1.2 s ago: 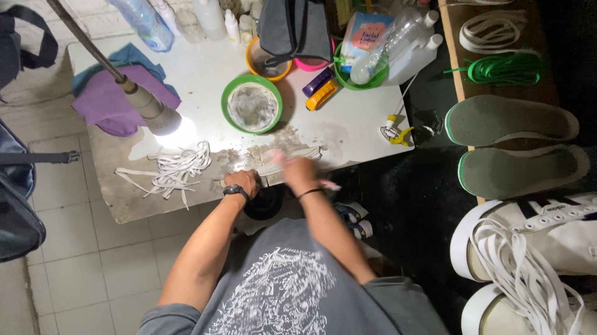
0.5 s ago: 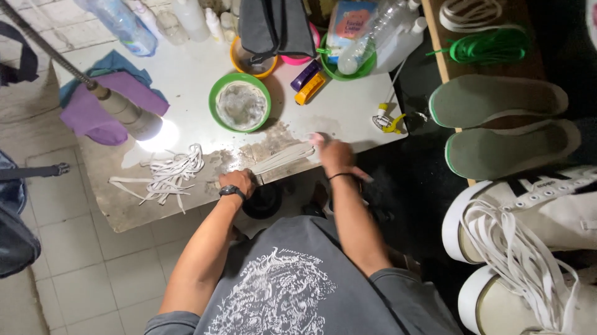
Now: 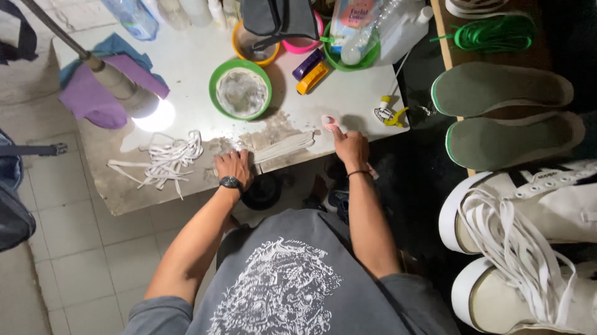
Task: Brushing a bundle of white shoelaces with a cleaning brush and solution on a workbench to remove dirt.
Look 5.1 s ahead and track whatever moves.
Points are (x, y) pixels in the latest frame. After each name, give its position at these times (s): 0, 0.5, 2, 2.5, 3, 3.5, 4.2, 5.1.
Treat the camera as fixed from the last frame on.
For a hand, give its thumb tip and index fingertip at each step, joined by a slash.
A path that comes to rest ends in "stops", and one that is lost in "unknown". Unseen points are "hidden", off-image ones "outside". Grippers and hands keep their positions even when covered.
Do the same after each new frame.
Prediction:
pink cleaning brush: (333, 128) (331, 148) (317, 132) (281, 135) (281, 142) (312, 127) (302, 134) (317, 122)
left hand: (243, 162)/(241, 156) (258, 163)/(251, 150) (244, 165)/(246, 163) stops
right hand: (332, 127)/(340, 144) (333, 153)/(337, 171) (314, 129)/(331, 137) (282, 144)/(285, 147) (279, 139)/(293, 151) (307, 121)/(325, 142) (300, 139)/(309, 147) (314, 119)/(329, 131)

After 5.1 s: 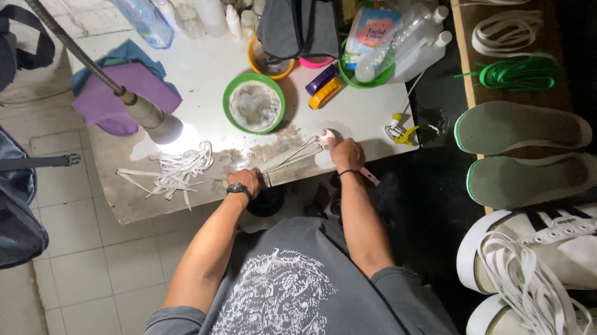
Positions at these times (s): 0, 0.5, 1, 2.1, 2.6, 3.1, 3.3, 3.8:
pink cleaning brush: (330, 140) (295, 148) (279, 169) (287, 159) (290, 168) (324, 153) (269, 170) (301, 157)
right hand: (328, 137)/(342, 149) (296, 160)/(303, 161) (286, 172)/(290, 177) (291, 160)/(294, 171) (296, 175)/(298, 174) (326, 155)/(339, 164) (271, 170)/(286, 175) (301, 163)/(309, 172)

